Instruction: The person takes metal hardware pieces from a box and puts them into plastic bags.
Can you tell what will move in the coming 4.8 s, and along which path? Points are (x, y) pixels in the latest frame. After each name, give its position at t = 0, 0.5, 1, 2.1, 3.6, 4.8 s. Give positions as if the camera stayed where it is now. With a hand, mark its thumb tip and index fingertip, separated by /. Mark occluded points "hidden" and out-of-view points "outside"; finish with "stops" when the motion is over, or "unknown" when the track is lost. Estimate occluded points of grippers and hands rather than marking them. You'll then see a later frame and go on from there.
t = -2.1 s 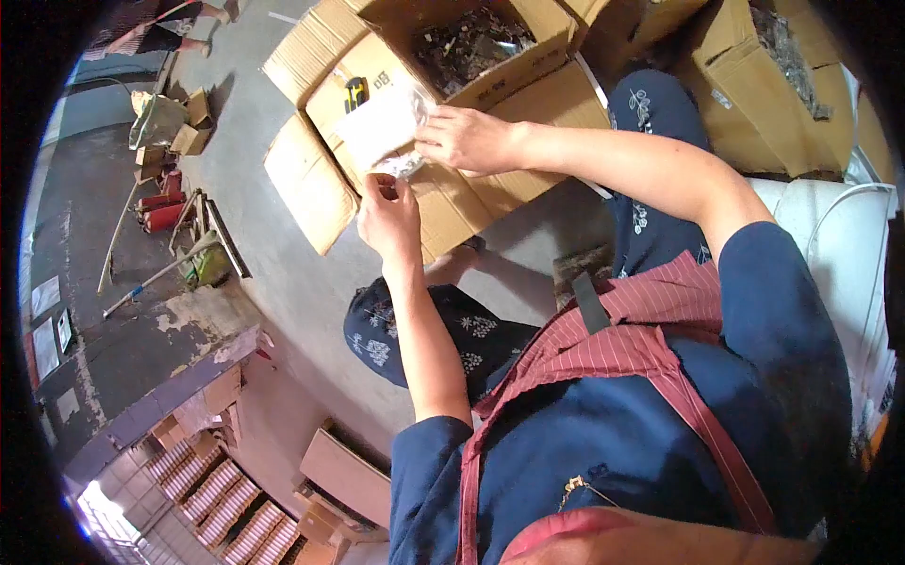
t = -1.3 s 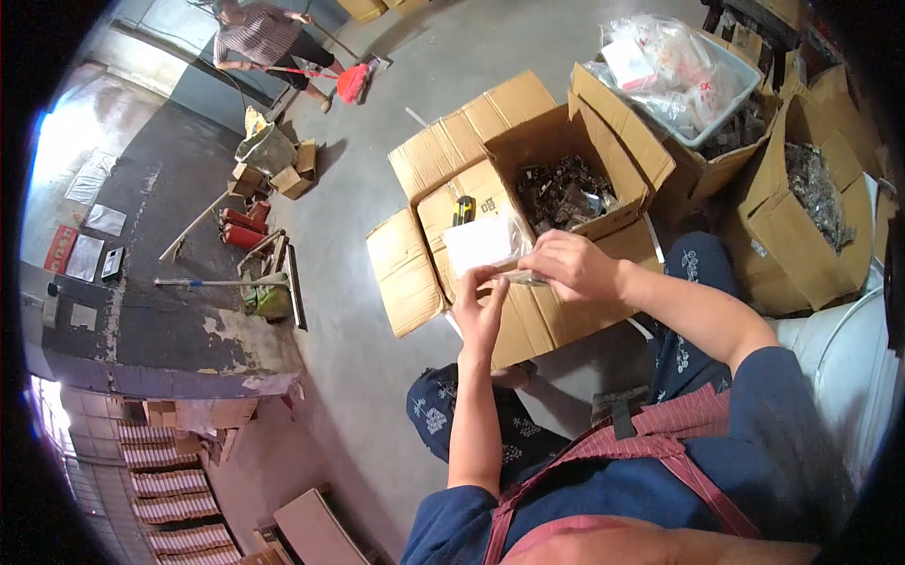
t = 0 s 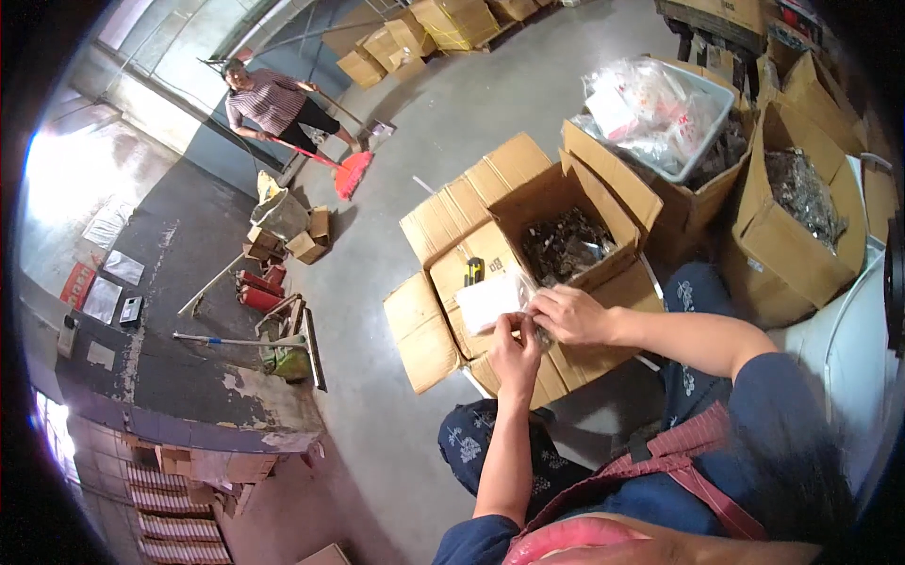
clear plastic bag filled with hinges: (534, 325) (520, 320) (568, 321) hidden hidden hidden
left hand: (526, 319)/(522, 321) (481, 317)/(483, 319) (529, 347)/(532, 340) (553, 302)/(557, 294) (509, 267)/(508, 262) (509, 273)/(503, 265)
right hand: (538, 319)/(538, 310) (540, 315)/(537, 305) (558, 286)/(544, 320) (623, 251)/(620, 250) (548, 246)/(553, 254) (547, 281)/(553, 281)

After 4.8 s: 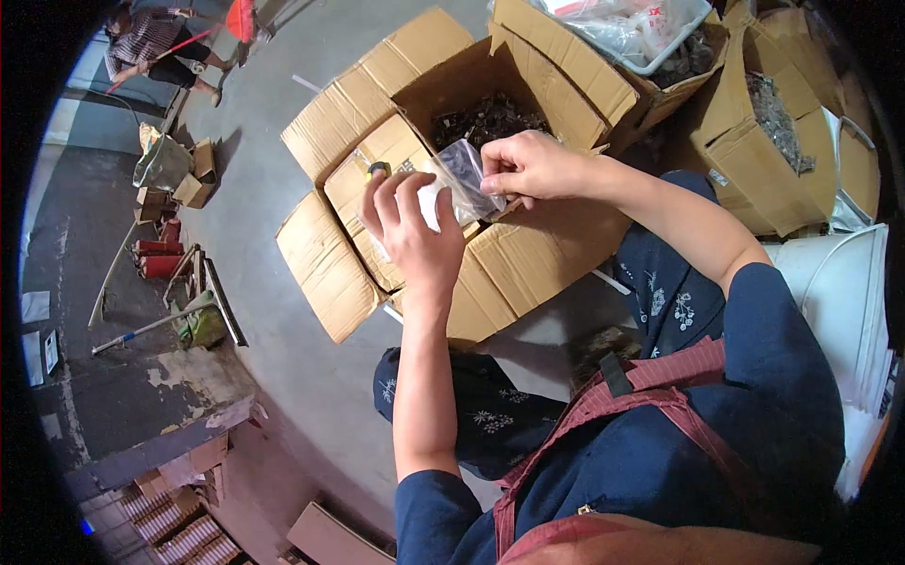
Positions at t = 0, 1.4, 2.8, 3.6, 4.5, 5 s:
clear zip bag: (464, 181) (368, 194) (414, 179) (435, 145) (349, 172) (388, 208)
silver metal hinge: hidden hidden hidden (472, 178) (423, 168) (416, 213)
left hand: (435, 187)/(427, 178) (366, 213)/(358, 221) (416, 205)/(373, 187) (448, 176)/(475, 165) (370, 203)/(362, 207) (382, 218)/(369, 220)
right hand: (489, 193)/(497, 192) (550, 195)/(552, 187) (493, 102)/(499, 100) (475, 147)/(465, 137) (452, 200)/(471, 191) (458, 224)/(475, 217)

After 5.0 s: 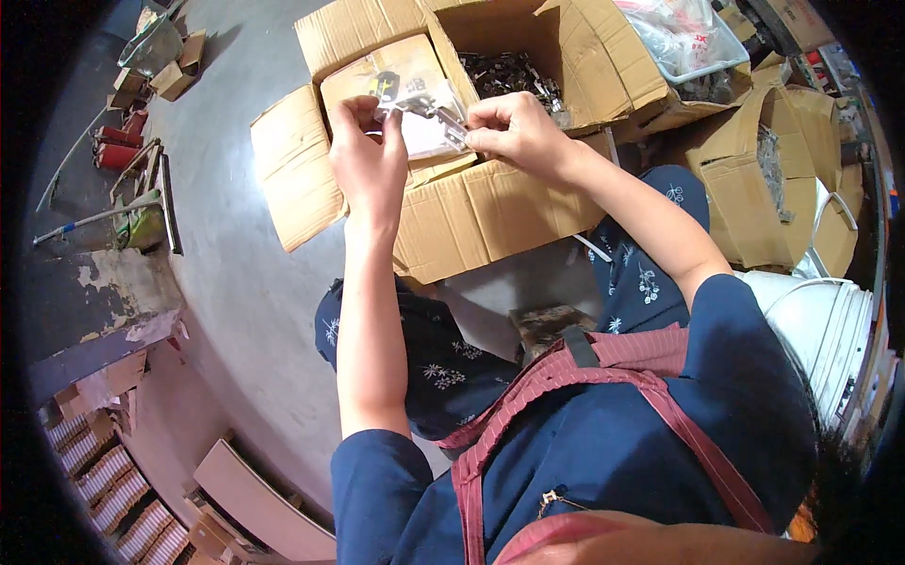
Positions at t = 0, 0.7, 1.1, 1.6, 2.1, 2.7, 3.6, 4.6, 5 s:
clear zip bag: (403, 102) (433, 128) (406, 93) (442, 173) (436, 174) (440, 177) (437, 183) (422, 189) (422, 191)
silver metal hinge: (431, 116) (436, 140) (401, 88) (437, 167) (432, 169) (435, 172) (433, 177) (417, 184) (421, 185)
silver metal hinge: hidden hidden hidden hidden hidden (443, 120) (482, 221) (433, 194) (434, 192)
left hand: (393, 110)/(377, 108) (413, 133)/(408, 131) (386, 94)/(379, 92) (437, 214)/(421, 203) (438, 217)/(418, 195) (440, 218)/(426, 207) (437, 216)/(420, 203) (454, 230)/(441, 223) (427, 200)/(415, 200)
right hand: (472, 138)/(489, 139) (455, 122)/(465, 119) (575, 131)/(576, 136) (533, 119)/(535, 113) (520, 111)/(531, 103) (422, 87)/(421, 78) (497, 187)/(499, 194) (469, 208)/(465, 209) (469, 203)/(437, 192)

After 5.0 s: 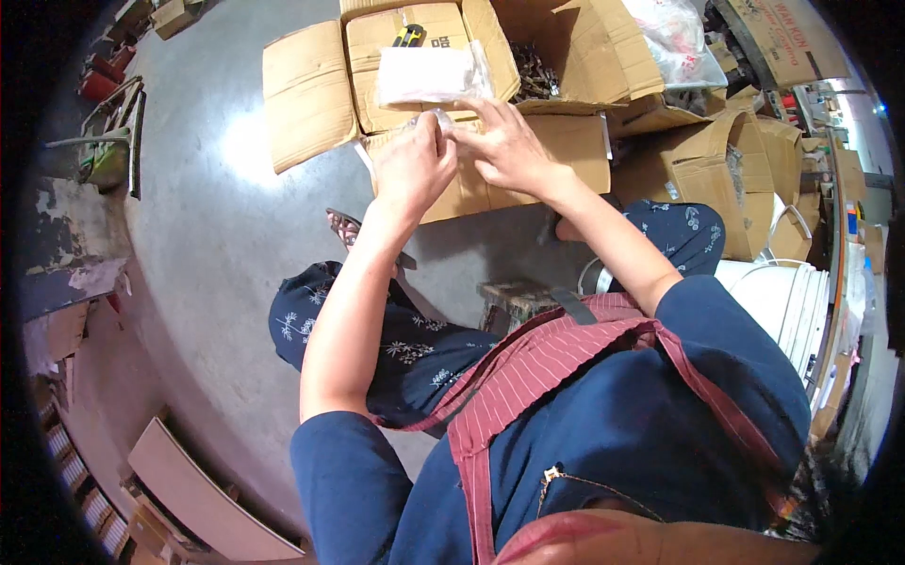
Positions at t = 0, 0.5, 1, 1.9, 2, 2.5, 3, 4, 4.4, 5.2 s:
clear zip bag: (440, 127) (452, 112) (453, 122) (457, 121) (485, 125) (719, 102) hidden hidden hidden hidden
silver metal hinge: (438, 123) (455, 118) (450, 132) (451, 130) (485, 135) hidden hidden hidden hidden hidden
silver metal hinge: (450, 132) (463, 120) (459, 135) (458, 137) (490, 143) hidden hidden hidden hidden hidden
left hand: (445, 135)/(431, 135) (450, 122)/(430, 105) (430, 94)/(429, 93) (420, 88)/(422, 90) (402, 95)/(406, 95) (407, 106)/(404, 103) (414, 131)/(406, 126) (530, 182)/(544, 149) (538, 112)/(522, 105) (511, 85)/(506, 91)
right hand: (481, 148)/(454, 131) (485, 109)/(483, 99) (479, 108)/(481, 99) (508, 113)/(514, 108) (540, 109)/(543, 110) (745, 114)/(742, 109) (484, 70)/(477, 63) (512, 101)/(518, 94) (568, 80)/(555, 82) (582, 83)/(577, 77)

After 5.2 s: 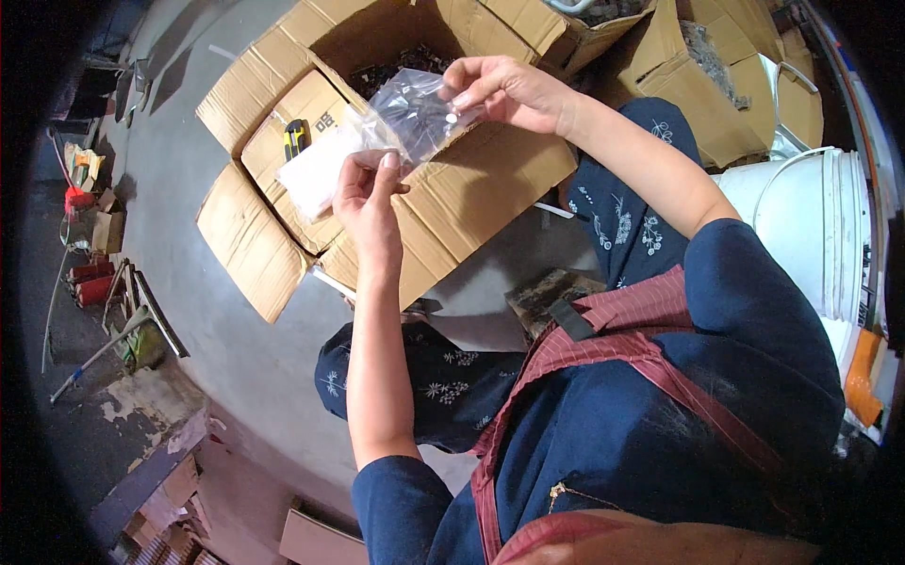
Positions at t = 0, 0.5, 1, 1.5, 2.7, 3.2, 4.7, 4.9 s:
clear zip bag: (420, 116) (420, 139) (422, 144) (394, 128) (393, 159) (273, 166) (286, 179) (284, 184)
left hand: (388, 155)/(389, 161) (365, 175)/(366, 181) (369, 190)/(371, 194) (341, 175)/(327, 179) (434, 186)/(415, 185) (275, 208)/(269, 221) (282, 209)/(276, 220) (279, 218)/(274, 229)
right hand: (457, 98)/(449, 91) (469, 129)/(433, 124) (438, 115)/(436, 114) (439, 118)/(452, 119) (433, 153)/(420, 148) (485, 157)/(499, 145) (358, 184)/(341, 180) (402, 186)/(394, 175)

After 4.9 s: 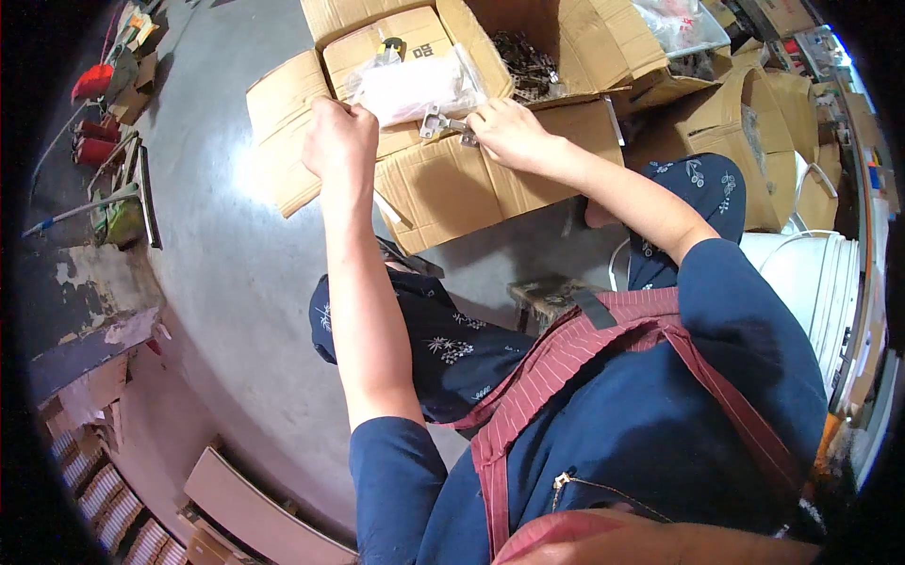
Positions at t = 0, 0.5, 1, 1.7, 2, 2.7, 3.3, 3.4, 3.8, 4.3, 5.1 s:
clear zip bag: (376, 78) (390, 96) (397, 87) (407, 81) (424, 91) (432, 105) (401, 79) (425, 87) (462, 153) stops
silver metal hinge: (448, 127) (434, 113) (424, 84) (434, 68) (432, 84) (432, 108) (448, 131) (450, 135) (458, 148) stops
silver metal hinge: hidden hidden hidden hidden hidden hidden hidden hidden hidden (540, 60) (443, 101)
left hand: (354, 106)/(341, 116) (365, 102)/(352, 105) (380, 102)/(367, 103) (395, 99)/(381, 98) (409, 97)/(394, 98) (415, 94)/(411, 100) (393, 82)/(384, 83) (420, 93)/(411, 92) (479, 193)/(468, 182) (458, 210)/(450, 198) (472, 201)/(464, 188)
right hand: (476, 134)/(473, 121) (463, 90)/(472, 91) (455, 53)/(468, 53) (464, 40)/(471, 48) (443, 65)/(461, 61) (427, 81)/(446, 80) (547, 95)/(546, 90) (553, 111)/(554, 106) (528, 104)/(531, 94) (547, 60)/(561, 57) (455, 121)/(462, 115)

